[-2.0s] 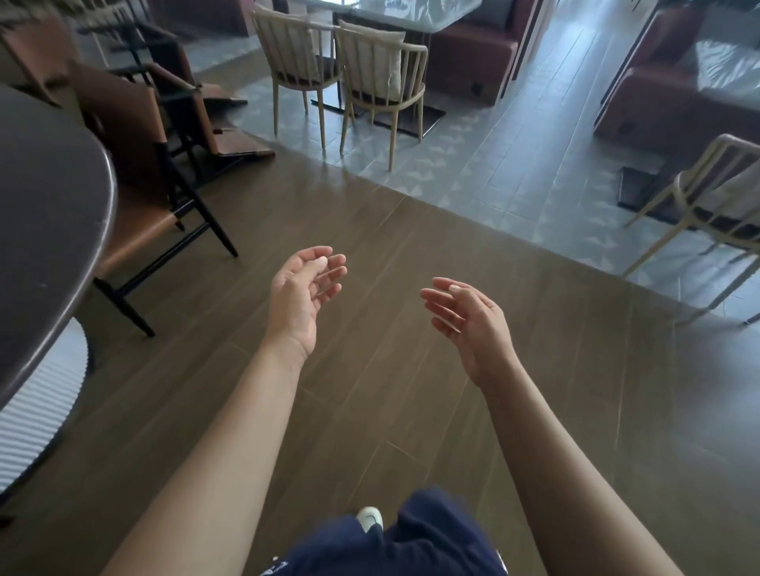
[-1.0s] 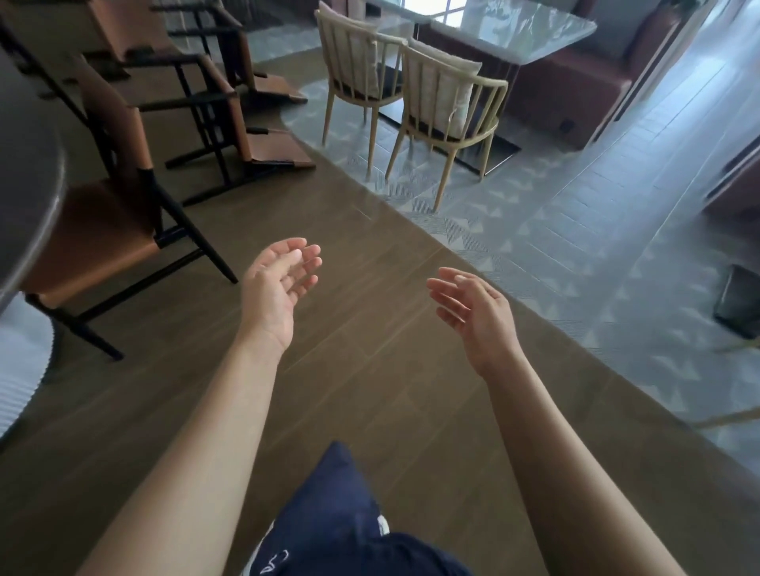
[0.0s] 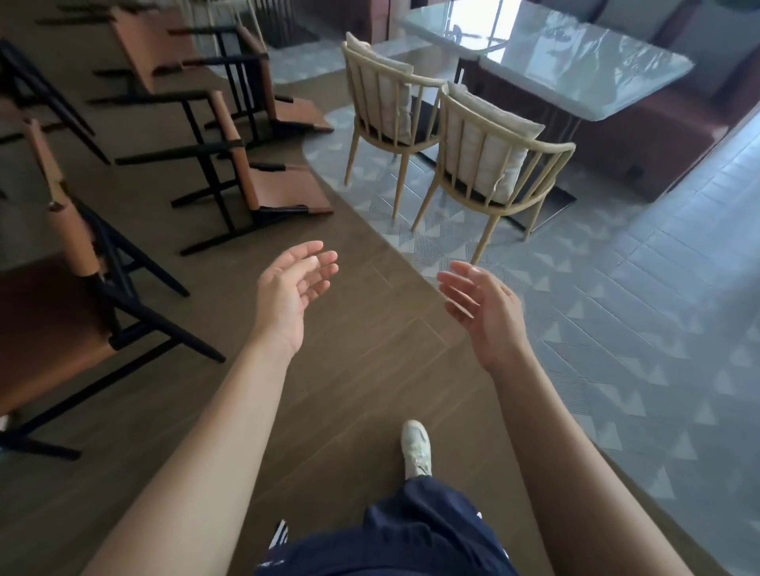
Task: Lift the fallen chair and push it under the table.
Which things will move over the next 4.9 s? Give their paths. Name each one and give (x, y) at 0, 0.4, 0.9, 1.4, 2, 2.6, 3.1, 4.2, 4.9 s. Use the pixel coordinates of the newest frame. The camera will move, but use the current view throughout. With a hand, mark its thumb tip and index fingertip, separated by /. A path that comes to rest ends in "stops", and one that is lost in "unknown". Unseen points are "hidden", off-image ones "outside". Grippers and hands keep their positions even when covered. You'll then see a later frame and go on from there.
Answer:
tan leather chair with black frame: (241, 172) (241, 172) (241, 172) (241, 172) (241, 172) (241, 172) (241, 172) (241, 172) (257, 203)
left hand: (314, 263)/(323, 247) (362, 172)/(363, 155) (356, 126)/(354, 112) (327, 70)/(328, 56) (321, 45)/(320, 36) (304, 42)/(305, 33) (273, 37)/(278, 35) (306, 154)/(307, 150) (322, 189)/(315, 183)
right hand: (467, 273)/(449, 265) (476, 165)/(462, 163) (445, 111)/(434, 108) (400, 61)/(391, 61) (372, 30)/(365, 31) (341, 23)/(336, 24) (310, 33)/(304, 31) (319, 155)/(315, 154) (321, 185)/(319, 188)

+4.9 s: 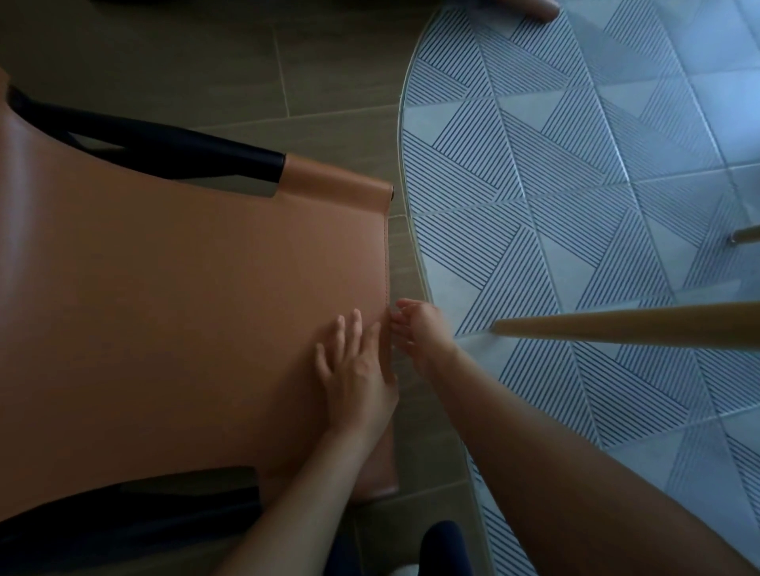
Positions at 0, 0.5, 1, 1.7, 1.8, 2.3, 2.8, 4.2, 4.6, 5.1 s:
tan leather chair with black frame: (107, 315) (111, 312) outside hidden hidden hidden hidden hidden hidden hidden
left hand: (392, 366)/(376, 315) (401, 379)/(373, 310) (406, 397)/(347, 273) unknown
right hand: (402, 321)/(390, 314) (389, 318)/(381, 314) (395, 318)/(390, 295) unknown

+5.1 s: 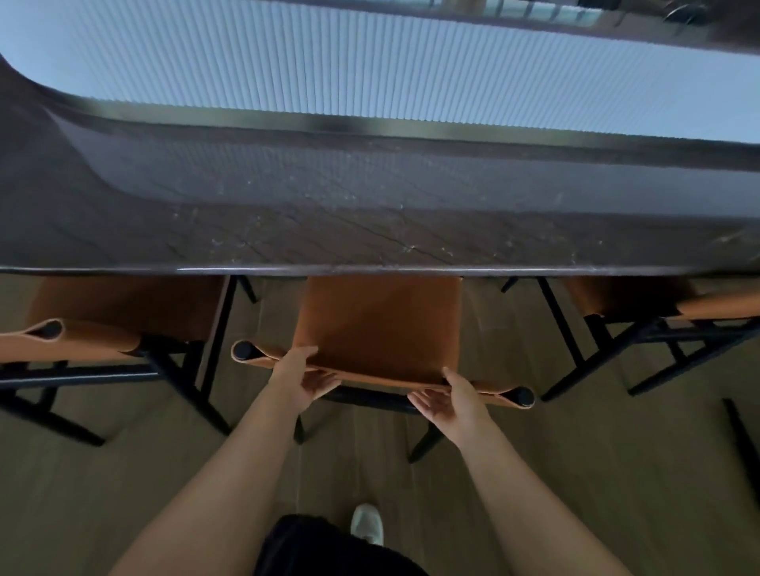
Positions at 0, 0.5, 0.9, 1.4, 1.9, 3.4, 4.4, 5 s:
tan leather chair with black frame: (378, 350) (377, 329) (374, 316) (357, 312) (332, 305) (342, 313) (334, 317) (334, 317)
left hand: (321, 355)/(320, 357) (321, 334)/(323, 321) (325, 307)/(327, 295) (307, 300)/(305, 288) (278, 300)/(274, 289) (292, 304)/(287, 301) (315, 297)/(321, 305) (349, 305)/(356, 305)
right hand: (437, 370)/(431, 375) (441, 343)/(442, 337) (445, 318)/(451, 311) (428, 315)/(435, 306) (392, 297)/(395, 290) (393, 301)/(393, 304) (396, 296)/(394, 301) (427, 337)/(421, 329)

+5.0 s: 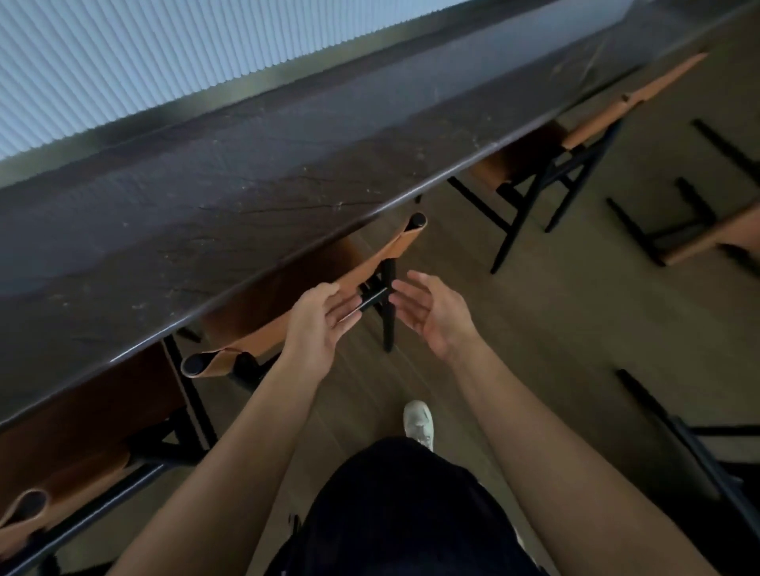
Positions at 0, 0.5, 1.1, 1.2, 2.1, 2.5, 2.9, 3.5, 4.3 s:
left hand: (337, 290)/(339, 286) (524, 350)/(538, 343) outside outside outside outside outside outside outside
right hand: (419, 277)/(407, 274) (647, 427)/(630, 407) outside outside outside outside unknown

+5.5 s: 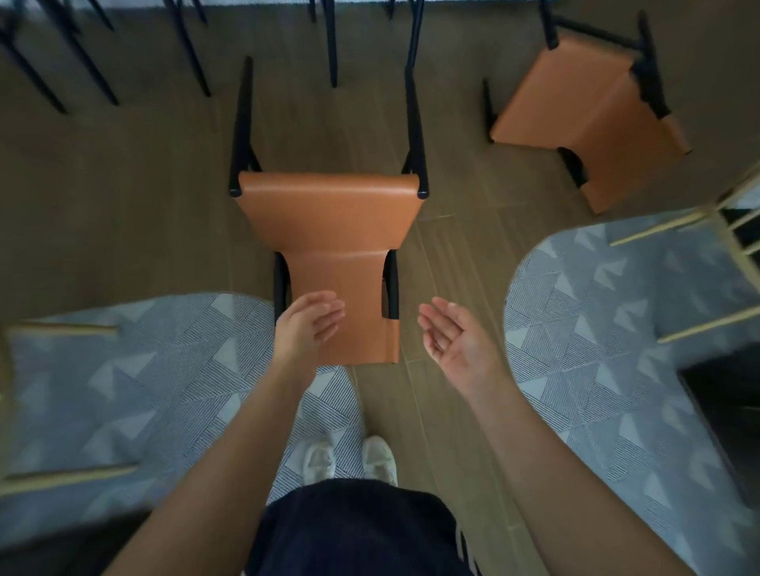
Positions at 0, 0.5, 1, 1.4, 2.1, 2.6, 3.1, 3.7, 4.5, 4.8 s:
tan leather chair with black frame: (335, 238) (335, 238) (335, 238) (335, 238) (336, 270) (334, 263) (328, 220) (321, 137) outside outside
left hand: (329, 309)/(334, 295) (316, 346)/(319, 341) (335, 340)/(337, 336) (339, 340)/(338, 337) (334, 361)/(336, 343) (326, 360)/(327, 343) (313, 292)/(317, 282) (292, 201)/(307, 190) (296, 57)/(311, 53) (295, 16)/(310, 14)
right hand: (441, 306)/(429, 302) (382, 339)/(375, 339) (360, 345)/(354, 347) (356, 361)/(356, 363) (347, 362)/(348, 361) (348, 355)/(351, 349) (343, 290)/(341, 289) (347, 192)/(343, 189) (352, 58)/(355, 62) (350, 22)/(352, 26)

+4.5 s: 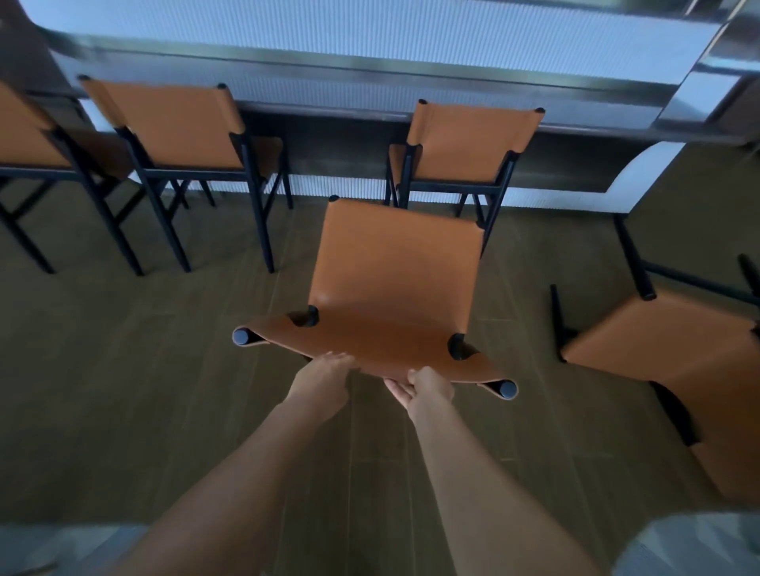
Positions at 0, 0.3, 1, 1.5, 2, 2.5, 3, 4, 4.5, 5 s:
tan leather chair with black frame: (389, 303) (395, 279) (397, 230) (400, 214) (400, 196) (402, 203) (412, 200) (413, 195) (403, 176) (364, 147)
left hand: (335, 376)/(358, 361) (347, 323)/(367, 314) (369, 242)/(388, 230) (379, 224)/(390, 218) (388, 195)/(393, 199) (358, 198)/(356, 212) (366, 214)/(366, 215) (367, 215)/(364, 212) (361, 153)/(363, 153) (323, 105)/(324, 119)
right hand: (409, 382)/(413, 372) (413, 330)/(417, 327) (426, 239)/(435, 241) (428, 227)/(438, 231) (438, 218)/(433, 234) (451, 214)/(446, 228) (453, 226)/(452, 228) (452, 222)/(454, 227) (446, 166)/(450, 176) (406, 98)/(412, 119)

